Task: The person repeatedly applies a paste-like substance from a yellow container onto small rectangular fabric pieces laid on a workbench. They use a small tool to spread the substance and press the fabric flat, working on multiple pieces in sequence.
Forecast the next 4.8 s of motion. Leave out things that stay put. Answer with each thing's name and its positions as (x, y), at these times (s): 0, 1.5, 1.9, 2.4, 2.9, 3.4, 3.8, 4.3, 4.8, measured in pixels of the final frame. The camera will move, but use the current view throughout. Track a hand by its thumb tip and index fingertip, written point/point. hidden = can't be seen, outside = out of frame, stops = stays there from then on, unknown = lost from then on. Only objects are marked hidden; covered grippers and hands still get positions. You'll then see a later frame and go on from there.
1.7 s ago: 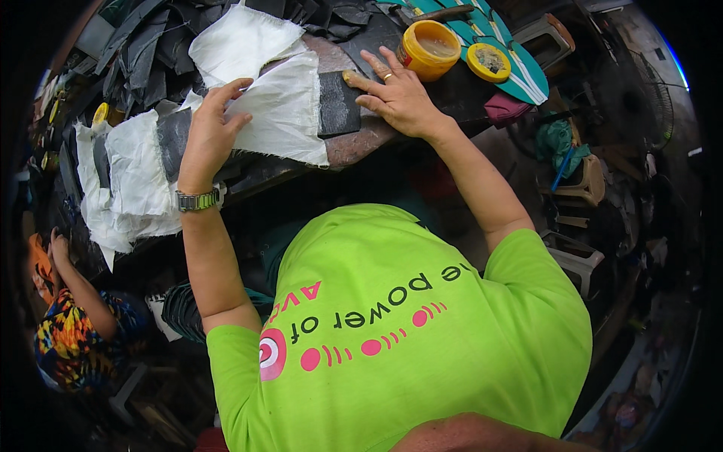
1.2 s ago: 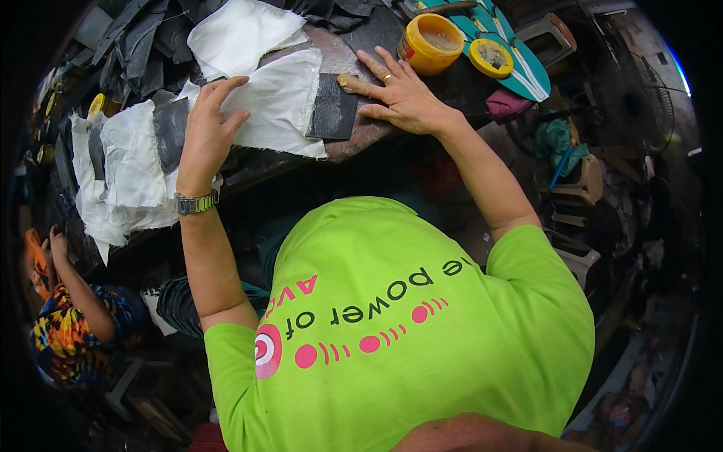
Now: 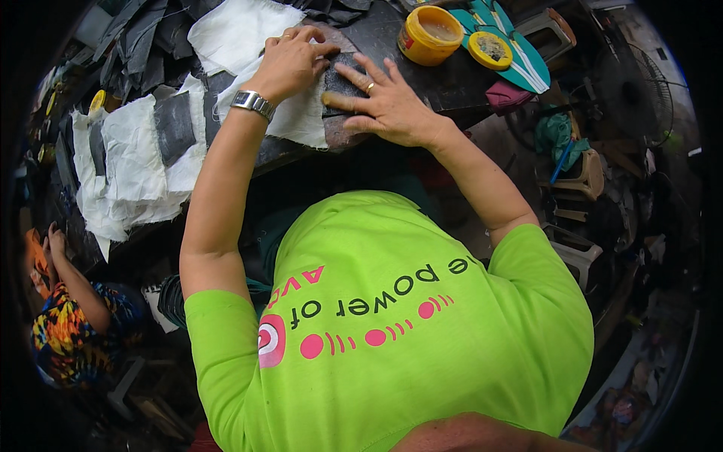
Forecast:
white fabric piece with black tab: (296, 99) (275, 71) (94, 157) (116, 155) (104, 163) stops
white fabric piece with black tab: (243, 31) (243, 31) (243, 31) (243, 31) (245, 22) (226, 19) (312, 74) (316, 86) (294, 80)
left hand: (322, 61)/(334, 48) (217, 81)/(216, 56) (43, 185)/(36, 169) (70, 167)/(61, 168) (235, 132)/(223, 108) (270, 24)/(242, 5) (345, 121)/(343, 100) (350, 87)/(354, 60) (331, 63)/(325, 44)
right hand: (342, 122)/(329, 103) (349, 57)/(332, 5) (135, 102)/(113, 70) (203, 57)/(181, 25) outside (255, 0)/outside (427, 17)/(441, 10) (433, 37)/(459, 62) (409, 27)/(383, 11)

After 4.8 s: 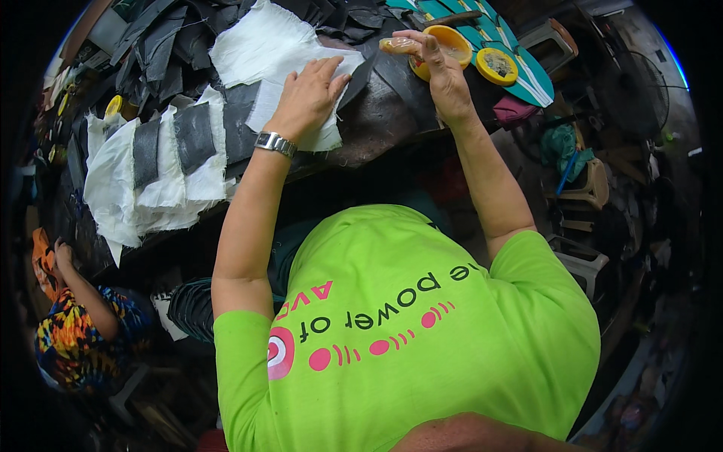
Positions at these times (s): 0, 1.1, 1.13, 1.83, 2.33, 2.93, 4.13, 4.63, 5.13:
white fabric piece with black tab: (311, 96) (321, 110) stops
left hand: (347, 80)/(340, 61) (321, 92)/(315, 67) (321, 92)/(314, 67) (331, 99)/(323, 70) (326, 100)/(319, 71) (325, 97)/(319, 69) (325, 97)/(320, 68) (328, 92)/(316, 62) (320, 77)/(318, 55)
right hand: (424, 46)/(397, 30) (344, 94)/(332, 75) (348, 98)/(334, 80) (364, 94)/(354, 66) (371, 133)/(348, 110) (376, 95)/(370, 70) (337, 104)/(346, 65) (435, 33)/(455, 34) (417, 58)/(421, 75)

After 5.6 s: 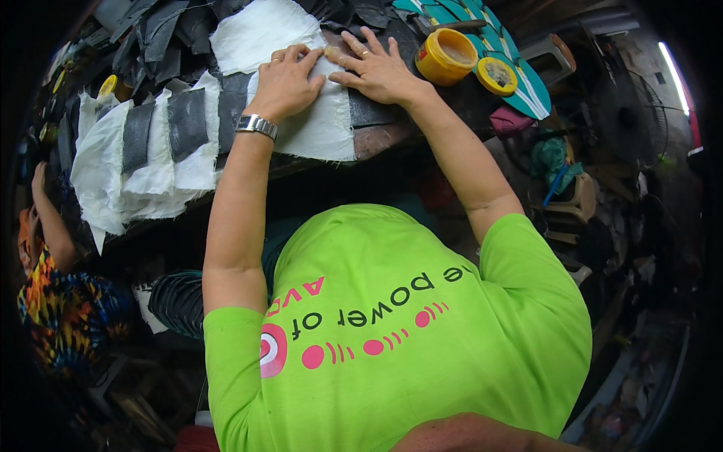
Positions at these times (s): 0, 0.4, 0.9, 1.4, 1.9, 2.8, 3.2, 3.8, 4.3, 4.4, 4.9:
white fabric piece with black tab: (316, 107) (315, 103) (317, 103) (316, 103) (321, 103) (75, 157) (97, 140) (90, 142) stops
white fabric piece with black tab: (263, 28) (263, 28) (263, 28) (263, 28) (263, 28) (263, 28) (263, 28) (268, 25) (264, 18) (260, 17) (248, 39)
left hand: (317, 75)/(318, 49) (320, 64)/(319, 48) (321, 55)/(318, 46) (320, 54)/(315, 48) (342, 68)/(341, 54) (57, 120)/(56, 108) (88, 94)/(86, 80) (126, 60)/(126, 48) (298, 48)/(262, 8) (296, 40)/(272, 5) (259, 62)/(263, 61)
right hand: (334, 77)/(327, 53) (359, 112)/(342, 110) (377, 174)/(357, 163) (362, 173)/(338, 155) (393, 87)/(401, 32) (109, 142)/(99, 101) (162, 105)/(150, 50) outside outside (300, 2)/outside (321, 68)/(348, 13)

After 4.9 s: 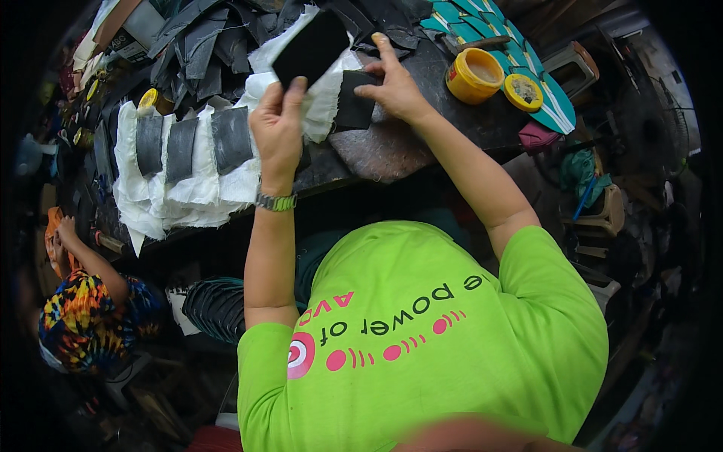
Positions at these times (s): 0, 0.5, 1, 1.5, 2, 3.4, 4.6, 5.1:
white fabric piece with black tab: (288, 62) (293, 114) (342, 124) stops
white fabric piece with black tab: (328, 99) (299, 37) (277, 39) stops
left hand: (300, 85)/(303, 83) (324, 154)/(326, 117) (381, 139)/(377, 115) (381, 127)/(360, 91) (354, 93)/(358, 77) (363, 100)/(357, 78) stops
right hand: (357, 89)/(379, 35) (335, 6)/outside (414, 29)/(407, 10) (461, 41)/(463, 35) (481, 54)/(498, 65) (403, 109)/(386, 90) (467, 82)/(458, 80) (474, 82)/(490, 100)

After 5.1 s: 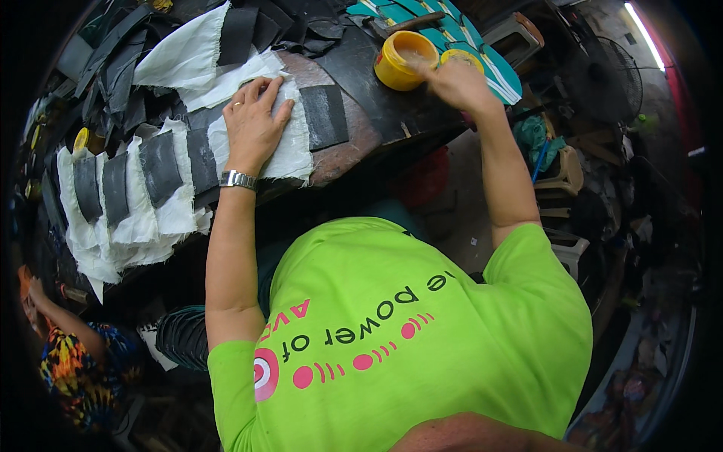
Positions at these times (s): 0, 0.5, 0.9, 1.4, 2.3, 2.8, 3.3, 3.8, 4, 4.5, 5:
white fabric piece with black tab: (277, 130) (277, 131) (277, 129) (277, 124) (275, 125) (273, 121) (274, 120) (275, 123) (278, 124) (196, 170) (63, 262)
left hand: (289, 103)/(279, 78) (289, 104)/(280, 79) (288, 103)/(280, 78) (275, 90)/(281, 69) (266, 95)/(272, 66) (271, 88)/(279, 70) (255, 80)/(255, 64) (257, 96)/(245, 89) (277, 91)/(269, 82) (169, 153)/(157, 130) (32, 249)/(32, 236)
right hand: (407, 63)/(427, 80) (331, 116)/(324, 82) (346, 145)/(324, 118) (364, 60)/(325, 77) (307, 106)/(295, 102) (322, 187)/(299, 160) (348, 109)/(342, 70) (342, 92)/(327, 48) (346, 95)/(331, 46) (310, 125)/(277, 53) (278, 122)/(272, 66)

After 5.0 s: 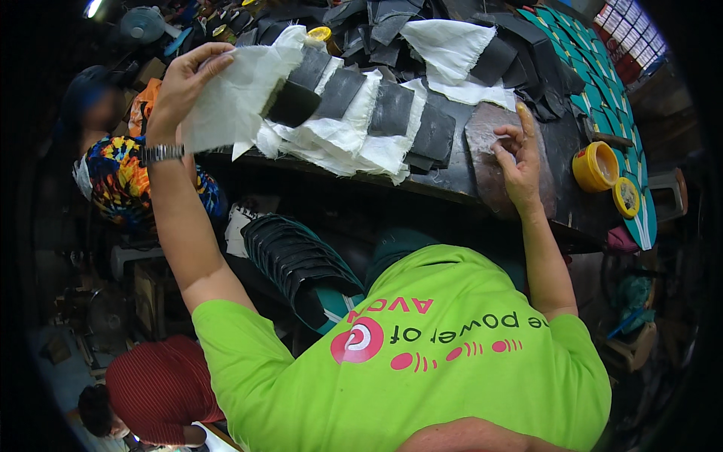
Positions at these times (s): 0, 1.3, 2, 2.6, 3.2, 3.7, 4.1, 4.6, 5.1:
white fabric piece with black tab: (249, 96) (267, 57) (273, 47) (284, 42) stops
white fabric piece with black tab: (458, 51) (458, 51) (458, 51) (458, 51) (457, 42) (480, 150) (477, 158) (486, 139) (489, 139)
left hand: (230, 60)/(234, 53) (276, 45)/(262, 23) (287, 52)/(285, 48) (478, 82)/(471, 62) (481, 40)/(478, 34) (517, 194)/(522, 182) (498, 170)/(508, 156) (516, 186)/(525, 148) (517, 166)/(522, 136)
right hand: (497, 149)/(517, 107) (489, 157)/(513, 118) (486, 155)/(513, 115) (505, 147)/(540, 120) (514, 141)/(552, 122) (528, 136)/(551, 116) (525, 134)/(545, 93) (527, 114)/(540, 76) (603, 149)/(608, 157)

